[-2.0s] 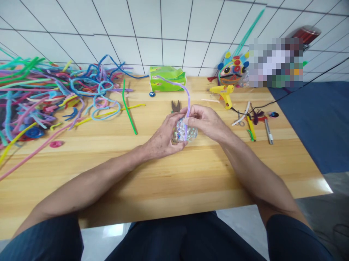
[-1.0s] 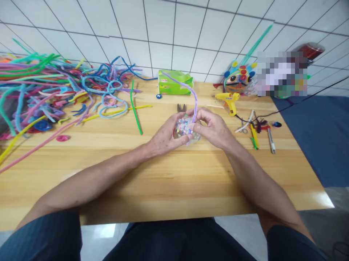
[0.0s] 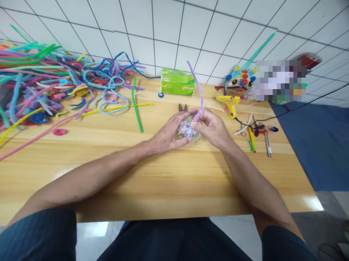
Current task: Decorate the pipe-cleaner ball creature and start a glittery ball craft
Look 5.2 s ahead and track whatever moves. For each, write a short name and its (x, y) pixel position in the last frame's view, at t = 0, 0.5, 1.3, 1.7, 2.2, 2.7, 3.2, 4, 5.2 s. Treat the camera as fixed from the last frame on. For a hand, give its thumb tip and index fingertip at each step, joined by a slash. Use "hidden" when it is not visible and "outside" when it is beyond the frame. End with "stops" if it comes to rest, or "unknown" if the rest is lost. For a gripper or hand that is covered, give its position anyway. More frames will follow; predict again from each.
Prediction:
light purple pipe cleaner: (201, 93) (193, 100) (206, 103) (206, 102) (205, 105) (205, 103) (199, 108) stops

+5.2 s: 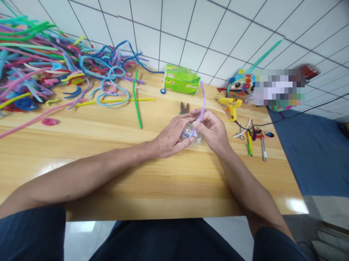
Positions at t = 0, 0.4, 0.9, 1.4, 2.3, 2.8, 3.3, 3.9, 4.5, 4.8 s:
light purple pipe cleaner: (204, 107) (204, 107) (204, 108) (199, 109) (211, 107) (211, 106) (208, 107) (215, 108) (208, 112) (208, 111)
left hand: (193, 141)/(200, 122) (193, 142)/(200, 121) (194, 140)/(195, 115) (195, 136)/(196, 117) (192, 140)/(196, 117) (193, 141)/(198, 118) (193, 142)/(198, 118) (193, 139)/(193, 117) (192, 143)/(197, 119) (195, 139)/(191, 116)
right hand: (191, 124)/(198, 124) (191, 124)/(199, 124) (191, 123)/(197, 123) (191, 123)/(197, 122) (195, 124)/(202, 124) (195, 123)/(201, 124) (192, 125)/(199, 124) (198, 120)/(200, 120) (192, 125)/(196, 122) (191, 125)/(193, 120)

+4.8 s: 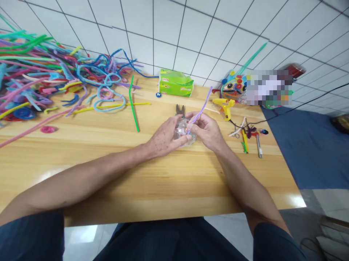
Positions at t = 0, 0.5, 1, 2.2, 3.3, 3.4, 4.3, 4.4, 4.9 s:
light purple pipe cleaner: (201, 112) (200, 116) (199, 117) (196, 120) (195, 121) (194, 122) (189, 124) (188, 124) (186, 125)
left hand: (191, 139)/(186, 117) (188, 143)/(191, 120) (188, 144)/(191, 119) (190, 144)/(193, 121) (188, 145)/(194, 123) (188, 145)/(193, 121) (187, 139)/(195, 122) (186, 137)/(193, 120) (183, 129)/(189, 117)
right hand: (185, 126)/(188, 121) (190, 124)/(191, 123) (189, 125)/(191, 124) (191, 124)/(193, 124) (188, 124)/(191, 123) (188, 124)/(191, 125) (196, 113)/(194, 114) (197, 115)/(196, 112) (189, 128)/(183, 114)

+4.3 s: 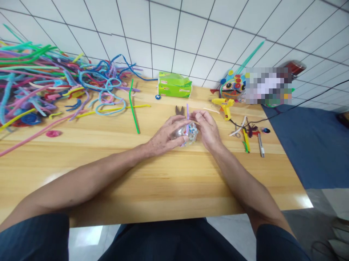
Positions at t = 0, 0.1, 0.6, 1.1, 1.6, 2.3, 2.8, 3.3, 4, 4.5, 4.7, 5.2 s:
left hand: (186, 140)/(193, 122) (185, 138)/(191, 121) (182, 130)/(188, 118) (183, 132)/(186, 119) (184, 132)/(185, 119) (184, 133)/(185, 119) (185, 132)/(185, 119) (187, 138)/(186, 119) (187, 139)/(187, 120) (187, 143)/(193, 125) (187, 147)/(195, 130) (186, 148)/(195, 130)
right hand: (194, 114)/(193, 115) (195, 116)/(194, 113) (188, 129)/(182, 115) (183, 144)/(185, 117) (183, 143)/(185, 117) (185, 143)/(186, 116) (183, 145)/(186, 116) (183, 144)/(187, 117) (186, 143)/(184, 128) (195, 123)/(188, 120) (188, 120)/(182, 118) (187, 119)/(187, 119)

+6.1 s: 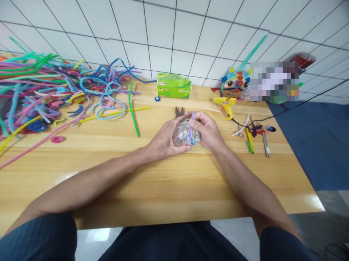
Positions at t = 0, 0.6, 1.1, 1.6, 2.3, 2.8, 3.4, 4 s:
light purple pipe cleaner: (191, 129) (188, 130) (189, 130) (187, 131) (185, 130) (185, 129) (185, 133) (185, 133)
left hand: (189, 148)/(187, 118) (189, 149)/(187, 120) (189, 148)/(188, 120) (187, 142)/(186, 121) (186, 143)/(183, 121) (186, 140)/(182, 118) (187, 146)/(187, 123) (186, 145)/(189, 126)
right hand: (186, 121)/(191, 123) (186, 125)/(191, 125) (185, 126)/(191, 125) (183, 128)/(189, 128) (181, 130)/(187, 122) (181, 133)/(185, 117) (182, 136)/(183, 117) (183, 139)/(180, 119)

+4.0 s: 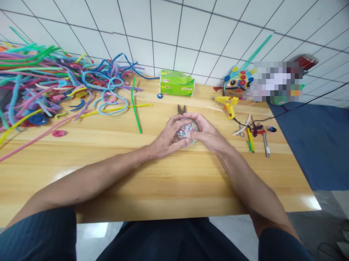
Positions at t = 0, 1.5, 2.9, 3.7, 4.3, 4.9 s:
yellow hot glue gun: (228, 102) (228, 102) (235, 99) (219, 119) stops
right hand: (186, 136)/(183, 117) (225, 214)/(224, 208) (226, 109)/(227, 106) (213, 129)/(211, 127) stops

